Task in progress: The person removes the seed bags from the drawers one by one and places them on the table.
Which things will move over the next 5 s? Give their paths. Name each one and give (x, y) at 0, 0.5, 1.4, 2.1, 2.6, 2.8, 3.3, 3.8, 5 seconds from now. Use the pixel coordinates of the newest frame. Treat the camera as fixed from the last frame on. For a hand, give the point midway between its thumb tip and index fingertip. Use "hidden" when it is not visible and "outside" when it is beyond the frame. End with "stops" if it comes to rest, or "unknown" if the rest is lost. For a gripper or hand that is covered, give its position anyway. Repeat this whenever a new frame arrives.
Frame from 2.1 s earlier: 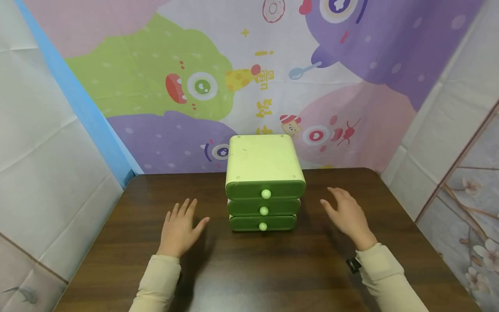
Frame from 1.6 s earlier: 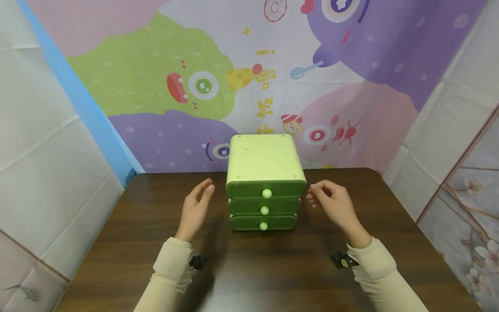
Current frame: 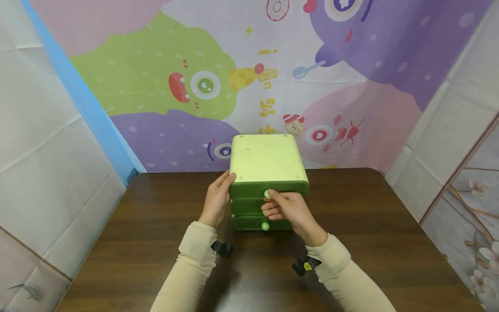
green top drawer with round knob: (269, 189) (269, 191) (271, 212) (273, 229) (273, 236) stops
right hand: (262, 194) (263, 196) (265, 218) (267, 235) (265, 241) (265, 242) (266, 243) (273, 252) (272, 195)

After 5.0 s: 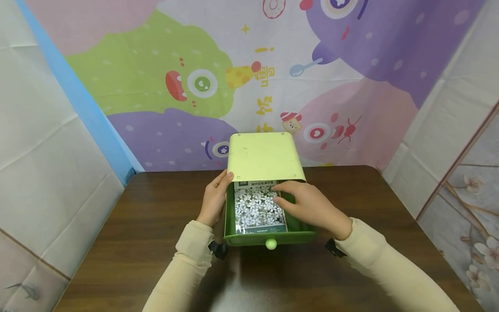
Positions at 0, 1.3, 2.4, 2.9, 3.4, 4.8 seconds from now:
white-flower seed packet: (259, 208) (255, 207) (253, 208) (253, 207) (253, 208) (270, 213)
right hand: (269, 193) (258, 202) (267, 187) (269, 193) (270, 210) (286, 209)

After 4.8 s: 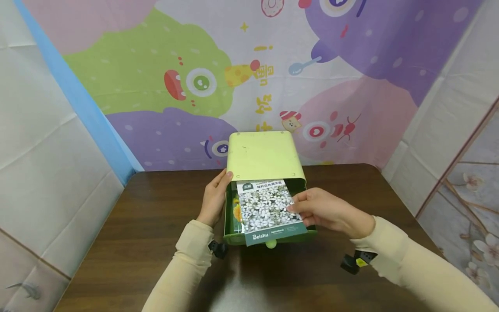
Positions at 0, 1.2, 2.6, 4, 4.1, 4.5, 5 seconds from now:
white-flower seed packet: (269, 211) (319, 154) (317, 187) (317, 195) stops
right hand: (286, 207) (331, 160) (323, 190) (323, 198) (324, 198) (323, 189) (316, 161)

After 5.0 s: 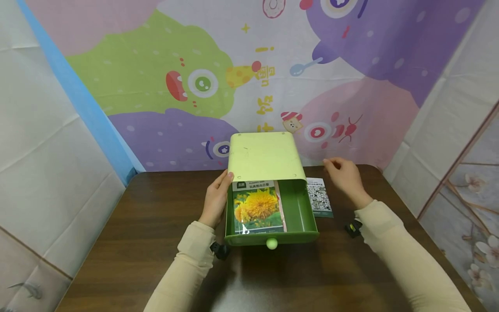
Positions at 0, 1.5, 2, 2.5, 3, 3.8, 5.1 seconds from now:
right hand: (318, 162) (259, 207) (257, 208) (257, 205) (259, 196) (272, 191) (278, 199)

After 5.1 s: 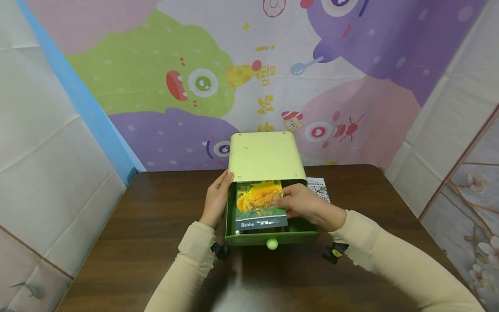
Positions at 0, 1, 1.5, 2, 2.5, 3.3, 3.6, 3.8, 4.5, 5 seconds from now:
yellow sunflower seed packet: (260, 201) (271, 218) (282, 197) (317, 158) (335, 158) (346, 183) (348, 188) (348, 192) (341, 195) (339, 196)
right hand: (278, 199) (292, 215) (295, 198) (327, 161) (342, 162) (354, 185) (356, 191) (356, 195) (350, 197) (347, 201)

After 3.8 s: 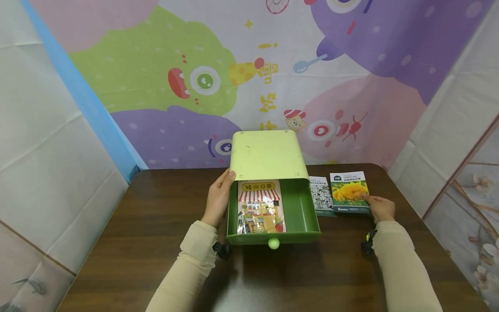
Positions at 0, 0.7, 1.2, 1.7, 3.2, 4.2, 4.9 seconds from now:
yellow sunflower seed packet: (350, 192) (343, 195) stops
right hand: (359, 195) (352, 196) (349, 200) (349, 202) (333, 157) (267, 200) (265, 205)

